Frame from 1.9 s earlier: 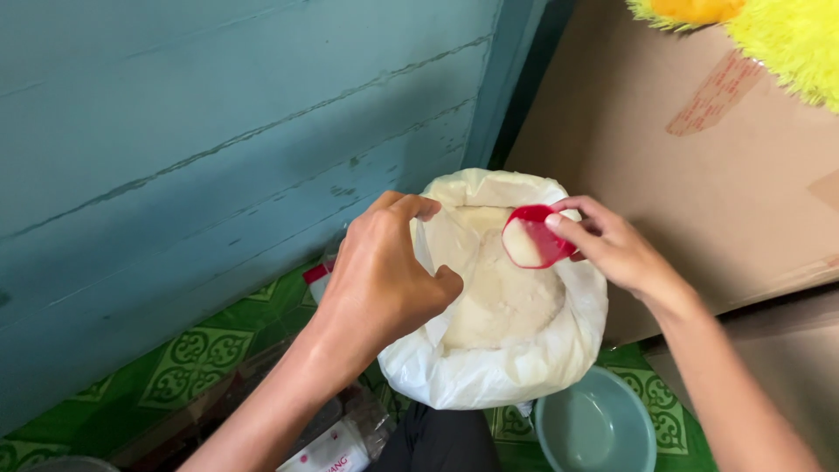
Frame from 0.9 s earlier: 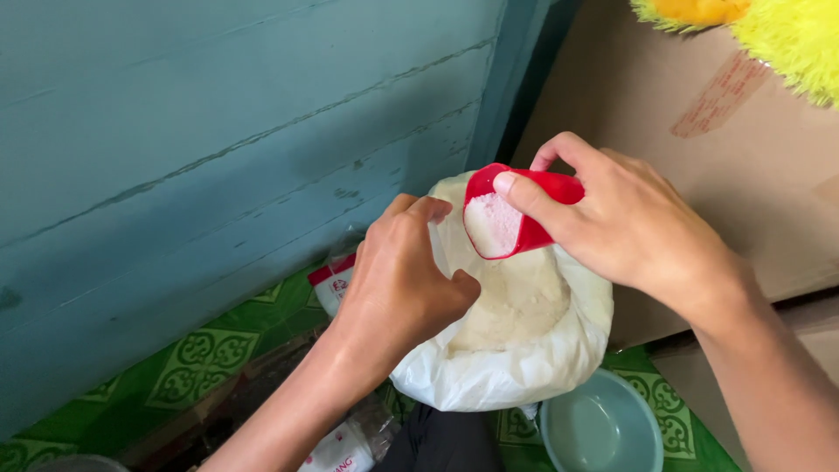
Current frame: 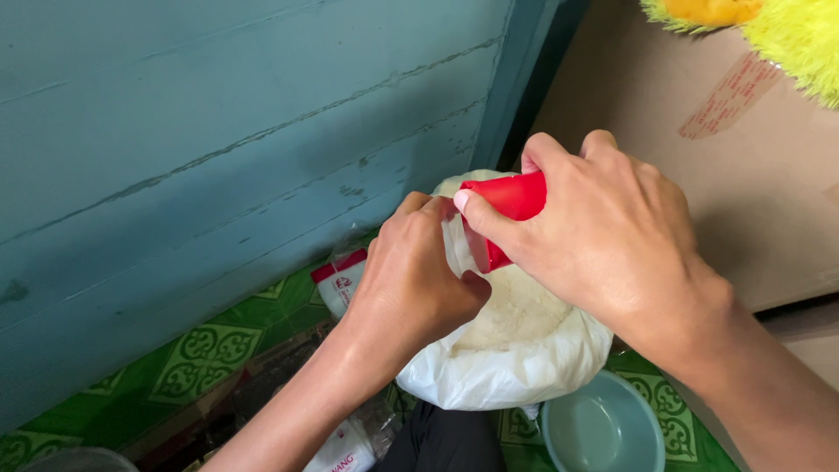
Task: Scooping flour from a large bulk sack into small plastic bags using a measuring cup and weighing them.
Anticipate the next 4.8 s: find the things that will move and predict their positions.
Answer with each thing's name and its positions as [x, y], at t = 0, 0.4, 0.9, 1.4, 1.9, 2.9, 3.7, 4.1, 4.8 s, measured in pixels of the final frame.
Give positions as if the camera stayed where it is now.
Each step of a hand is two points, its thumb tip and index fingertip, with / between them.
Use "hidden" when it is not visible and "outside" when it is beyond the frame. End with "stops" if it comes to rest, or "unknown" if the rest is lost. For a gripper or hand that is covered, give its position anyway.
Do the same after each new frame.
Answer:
red plastic measuring cup: [506, 216] [499, 212] [486, 208] [488, 208] [523, 212] [513, 240] [531, 230] [517, 263] [535, 257]
left hand: [469, 275]/[460, 224] [472, 276]/[463, 231] [469, 274]/[466, 227] [467, 276]/[463, 222] [461, 272]/[444, 208] [442, 274]/[431, 206] stops
right hand: [472, 207]/[541, 176] [456, 202]/[546, 178] [445, 201]/[541, 172] [445, 196]/[545, 172] [522, 177]/[558, 195] [519, 284]/[521, 223] [526, 263]/[531, 217] [513, 289]/[526, 242] [542, 262]/[547, 230]

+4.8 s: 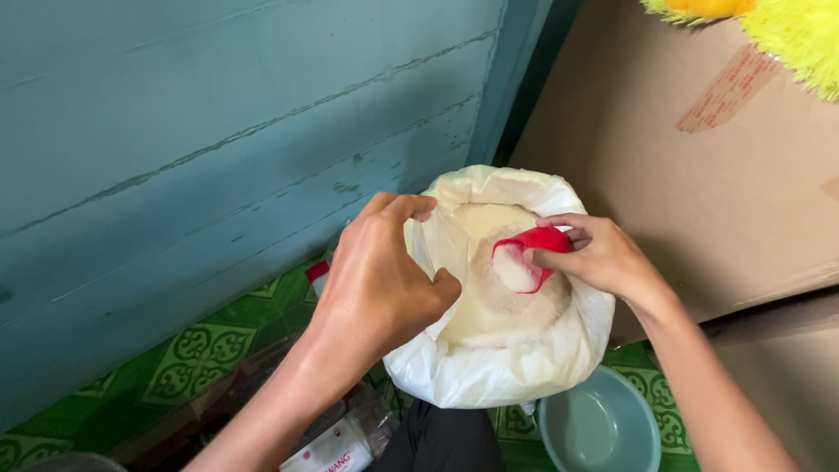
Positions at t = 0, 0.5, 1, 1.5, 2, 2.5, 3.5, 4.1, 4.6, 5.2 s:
red plastic measuring cup: [530, 257] [544, 236] [528, 211] [462, 223] [440, 234] [427, 230] [470, 228] [526, 249] [511, 277] [511, 277]
left hand: [437, 276]/[423, 211] [441, 279]/[423, 213] [447, 278]/[427, 217] [456, 281]/[437, 218] [459, 284]/[448, 226] [459, 288]/[453, 234] [453, 282]/[435, 216] [447, 276]/[437, 214] [452, 272]/[441, 211] [454, 270]/[444, 211]
right hand: [536, 261]/[541, 230] [564, 217]/[558, 216] [536, 177]/[546, 190] [485, 192]/[541, 198] [462, 215]/[533, 201] [446, 219]/[525, 181] [482, 184]/[564, 193] [545, 239]/[545, 238] [519, 230]/[517, 227] [475, 224]/[485, 244]

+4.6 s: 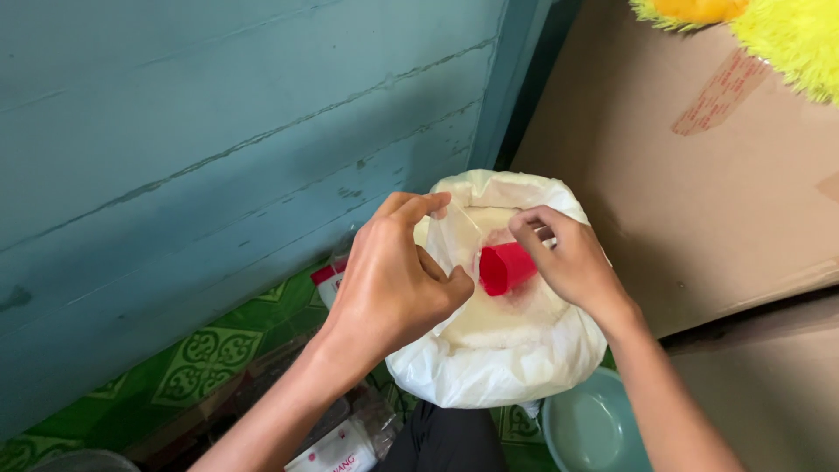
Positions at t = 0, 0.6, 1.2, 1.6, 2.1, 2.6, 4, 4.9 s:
small clear plastic bag: [454, 245] [452, 250] [471, 259] [478, 248] [488, 228] [485, 226] [513, 234] [511, 235]
left hand: [451, 271]/[440, 212] [454, 269]/[443, 212] [434, 254]/[459, 224] [436, 233]/[442, 219] [453, 220]/[450, 196] [467, 228]/[473, 187] [511, 316]/[520, 316] [448, 458]/[463, 439]
right hand: [519, 230]/[517, 228] [474, 224]/[484, 244] [514, 216]/[516, 221] [524, 212]/[525, 213] [530, 208]/[518, 173] [488, 247]/[477, 226] [535, 208]/[521, 197] [522, 220]/[511, 208]

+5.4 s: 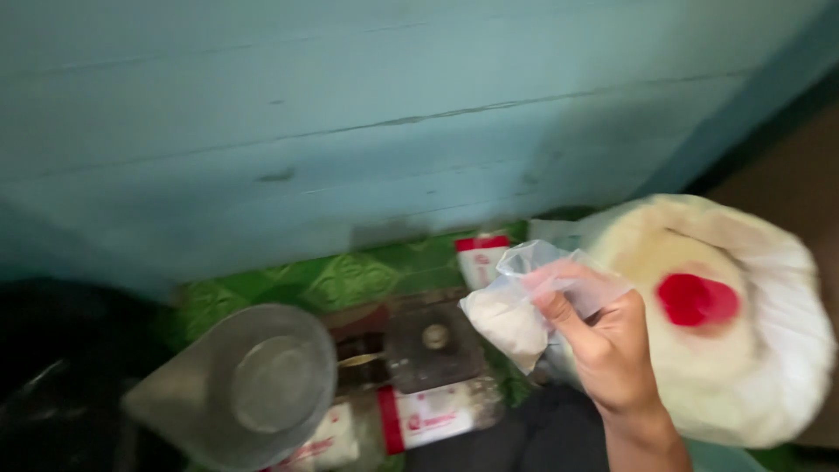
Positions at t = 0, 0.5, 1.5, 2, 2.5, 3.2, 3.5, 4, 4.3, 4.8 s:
small clear plastic bag: [528, 302] [282, 346] [276, 374] [299, 375] [298, 374] [299, 367] [279, 376] [270, 373] [289, 366] [274, 366]
right hand: [539, 297]/[528, 291] [298, 331]/[295, 324] [327, 377]/[330, 339] [338, 377]/[339, 351] [340, 369]/[340, 347] [316, 348]/[315, 346] [296, 353]/[302, 328] [297, 337]/[297, 332] [307, 349]/[289, 330] [291, 343]/[294, 305]

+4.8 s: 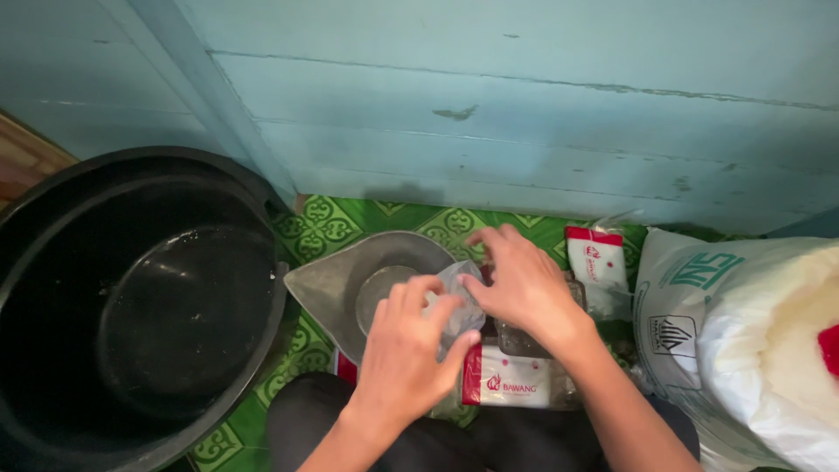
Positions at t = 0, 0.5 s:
left hand: [469, 337]/[461, 302] [445, 288]/[445, 237]
right hand: [468, 280]/[473, 246] [490, 294]/[489, 263]

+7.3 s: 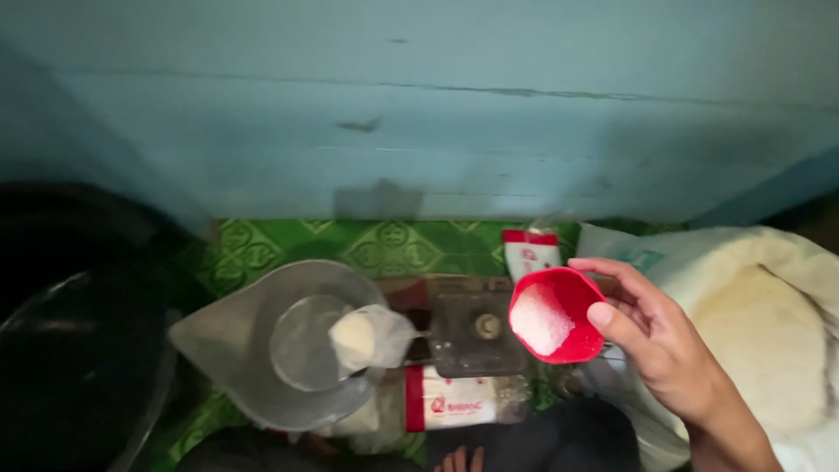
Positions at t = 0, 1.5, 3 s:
red plastic measuring cup: [558, 315] [378, 307] [368, 304]
left hand: [478, 456]/[480, 444] [481, 451]/[481, 436] outside/[471, 435]
right hand: [597, 314]/[575, 267] [382, 341]/[390, 266] [370, 342]/[375, 268]

